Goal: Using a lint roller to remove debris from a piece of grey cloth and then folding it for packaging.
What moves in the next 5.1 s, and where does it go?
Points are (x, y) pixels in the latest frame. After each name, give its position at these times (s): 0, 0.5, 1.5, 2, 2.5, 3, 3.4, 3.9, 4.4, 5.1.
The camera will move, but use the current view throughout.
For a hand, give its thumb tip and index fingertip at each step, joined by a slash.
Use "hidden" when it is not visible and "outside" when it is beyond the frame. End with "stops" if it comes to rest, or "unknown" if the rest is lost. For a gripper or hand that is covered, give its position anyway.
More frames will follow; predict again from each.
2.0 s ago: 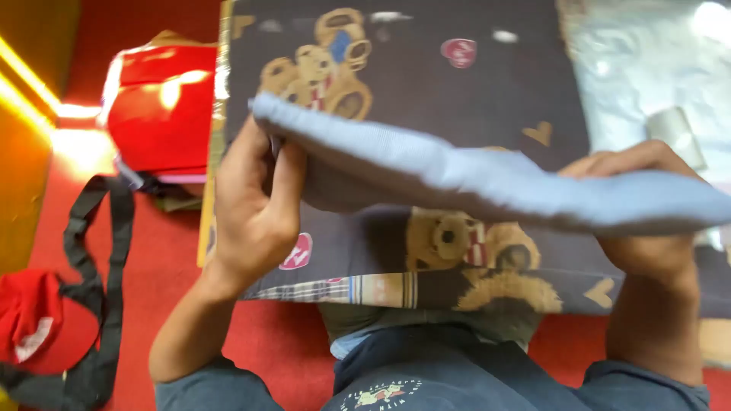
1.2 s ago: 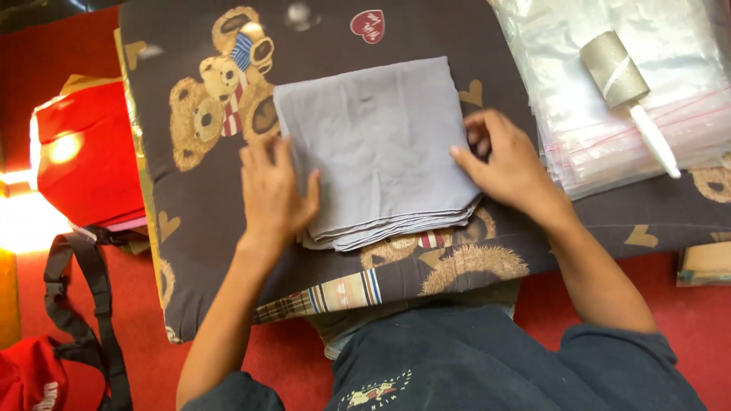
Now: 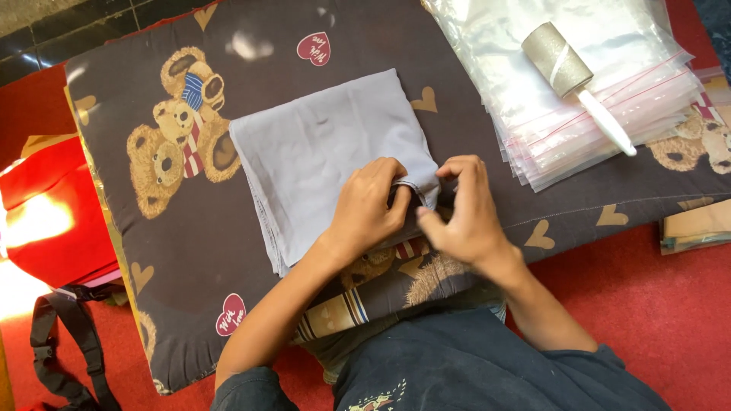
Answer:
grey cloth: (329, 160) (331, 160) (334, 169) (332, 170) (324, 173) (321, 181) (334, 170) (329, 170) (312, 113) (313, 131)
left hand: (401, 186)/(401, 182) (410, 198)/(409, 191) (348, 264)/(343, 218) (308, 271)/(304, 223) (346, 253)/(297, 196) (377, 158)/(317, 121) (318, 193)/(309, 144) (251, 242)/(266, 217) (189, 78)/(176, 77) (281, 251)/(254, 228)
right hand: (428, 211)/(442, 178) (442, 192)/(447, 178) (453, 218)/(427, 200) (435, 159)/(437, 159) (419, 105)/(420, 108) (380, 116)/(383, 115) (416, 87)/(420, 88) (446, 147)/(438, 142) unknown

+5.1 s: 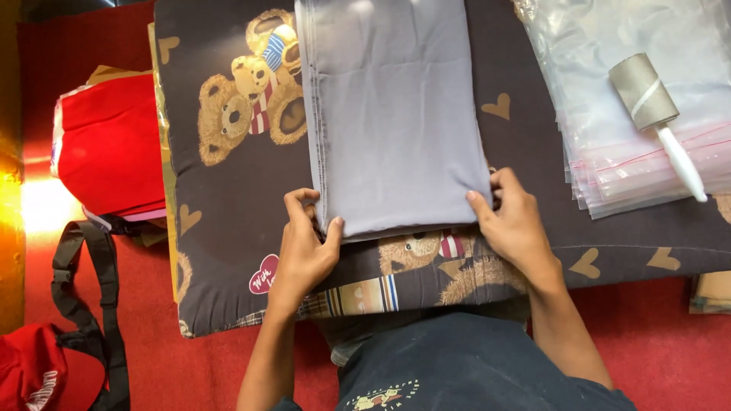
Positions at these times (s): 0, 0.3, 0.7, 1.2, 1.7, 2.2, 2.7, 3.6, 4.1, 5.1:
grey cloth: (392, 114) (394, 118) (402, 113) (403, 121) (398, 114) (409, 112) stops
lint roller with white handle: (650, 104) (650, 104) (650, 104) (650, 104) (650, 104) (650, 104) (617, 56) (379, 246) (387, 207) (434, 234)
left hand: (336, 224)/(314, 196) (336, 221)/(312, 197) (354, 226)/(323, 200) (359, 252)/(343, 225) (365, 246)/(370, 234) (359, 140)/(352, 132) (331, 105)/(336, 79) (317, 95)/(336, 94) (342, 115)/(333, 97) (361, 211)/(383, 163)
right hand: (472, 197)/(486, 190) (483, 188)/(501, 175) (495, 195)/(510, 180) (495, 203)/(511, 191) (498, 208)/(513, 193) (655, 141)/(675, 134) (625, 107)/(632, 92) (418, 241)/(427, 237) (427, 218)/(436, 215) (460, 280)/(464, 272)

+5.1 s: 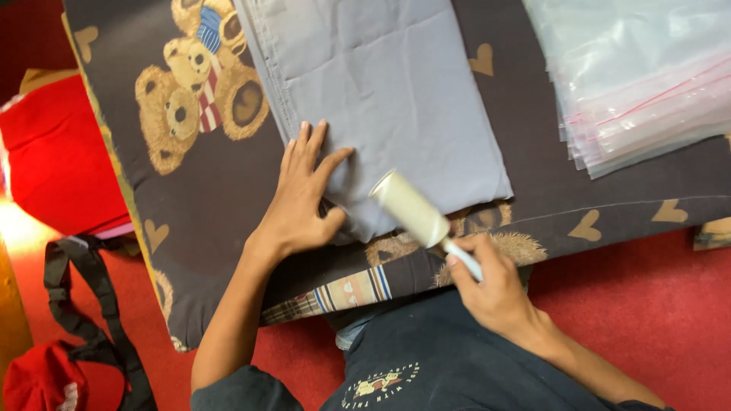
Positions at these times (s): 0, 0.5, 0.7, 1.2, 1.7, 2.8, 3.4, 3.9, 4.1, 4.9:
lint roller with white handle: (418, 217) (391, 240) (400, 228) (518, 148) (501, 168) (476, 40) (463, 5) (390, 27) outside (303, 6)
left hand: (333, 208)/(350, 150) (345, 176)/(346, 135) (352, 182)/(350, 138) (356, 182)/(353, 138) (356, 184)/(353, 140) (363, 142)/(334, 94) (359, 149)/(343, 127) (382, 204)/(359, 210) stops
right hand: (450, 264)/(454, 255) (428, 276)/(435, 276) (435, 267)/(438, 260) (526, 208)/(532, 202) (517, 222)/(519, 216) (503, 95)/(513, 80) (498, 51)/(512, 36) (434, 46)/(446, 39) outside (346, 22)/(359, 11)

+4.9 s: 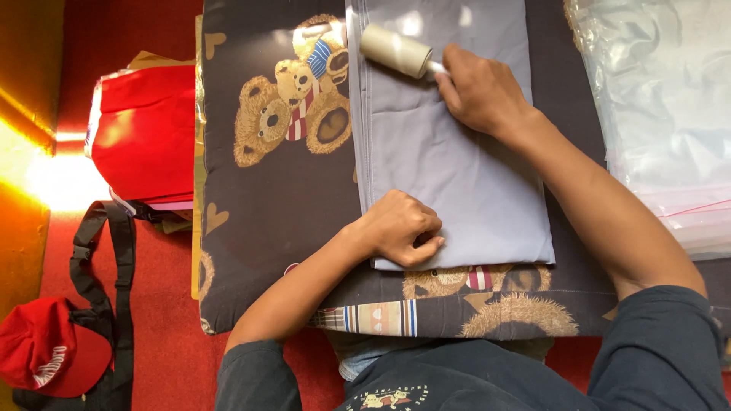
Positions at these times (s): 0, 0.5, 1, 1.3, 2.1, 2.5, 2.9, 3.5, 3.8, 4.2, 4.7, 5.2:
lint roller with white handle: (405, 57) (517, 54) (507, 64) (508, 63) (496, 73) (410, 197) (415, 250) (426, 211) (439, 173) (418, 259) (496, 96) (485, 69)
left hand: (437, 239)/(415, 238) (368, 64)/(362, 75) (371, 57)/(360, 68) (358, 54)/(349, 64) (368, 63)/(351, 72) stops
right hand: (441, 78)/(454, 72) (525, 99)/(544, 97) (519, 103)/(538, 102) (521, 102)/(540, 103) (506, 114)/(532, 107) (447, 206)/(462, 197) (459, 253)/(469, 243) (470, 233)/(475, 221) (473, 200)/(486, 193) (465, 269)/(470, 261) (512, 130)/(528, 129) (513, 100)/(531, 97)

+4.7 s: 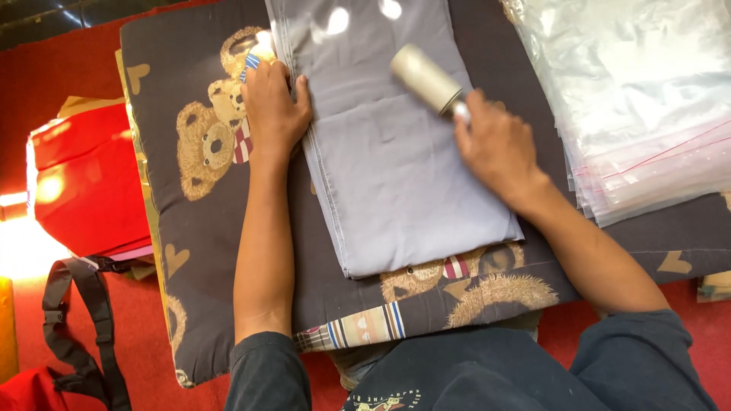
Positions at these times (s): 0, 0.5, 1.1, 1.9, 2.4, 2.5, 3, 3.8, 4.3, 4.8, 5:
grey cloth: (386, 126) (386, 126) (386, 126) (386, 126) (386, 126) (392, 136) (395, 132) (394, 141) (395, 142) (395, 143) (395, 148)
lint roller with white handle: (435, 87) (417, 62) (384, 107) (432, 239) (466, 241) (468, 242) (492, 283) (480, 257) (519, 138) (484, 274) (498, 310)
left hand: (300, 78)/(287, 89) (299, 77)/(286, 91) (300, 78)/(286, 92) (307, 82)/(299, 84) (385, 221)/(382, 190) (385, 230)/(379, 221) (371, 285)/(373, 257) (365, 283)/(367, 276) (360, 288)/(369, 272) (359, 279)/(367, 272) (364, 275)/(368, 270)
right hand: (457, 118)/(472, 114) (451, 88)/(468, 83) (422, 128)/(436, 117) (472, 258)/(475, 243) (500, 241)/(512, 228) (509, 241)/(514, 228) (511, 243)/(516, 241) (516, 257)/(521, 247) (542, 181)/(546, 174) (524, 257)/(523, 248) (511, 265)/(517, 263)

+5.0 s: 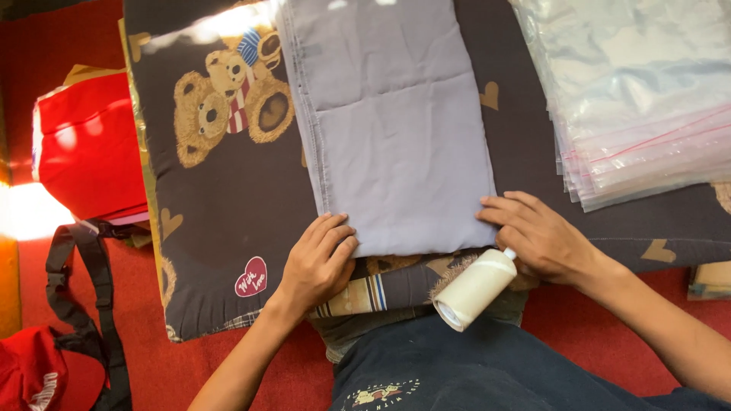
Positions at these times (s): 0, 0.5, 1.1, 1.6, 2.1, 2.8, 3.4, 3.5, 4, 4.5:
grey cloth: (386, 120) (387, 127) (389, 124) (383, 103) (383, 101) stops
lint roller with white handle: (480, 285) (512, 258) (532, 121) (467, 68) (479, 46) (502, 125) (471, 135) (492, 127) (470, 188) (404, 189)
left hand: (351, 245)/(354, 241) (344, 268)/(351, 264) (320, 195)/(322, 195) (321, 147)/(310, 154) (326, 138)/(304, 123) (380, 167)/(376, 117) (381, 169)/(377, 117) (381, 169)/(377, 117) (381, 169)/(376, 118) (343, 151)/(354, 150)
right hand: (495, 242)/(502, 241) (500, 257)/(509, 244) (502, 154)/(511, 155) (487, 102)/(497, 101) (485, 94)/(503, 90) (511, 176)/(514, 167) (487, 184)/(489, 175) (506, 176)/(508, 166) (487, 234)/(489, 227) (440, 226)/(438, 218)

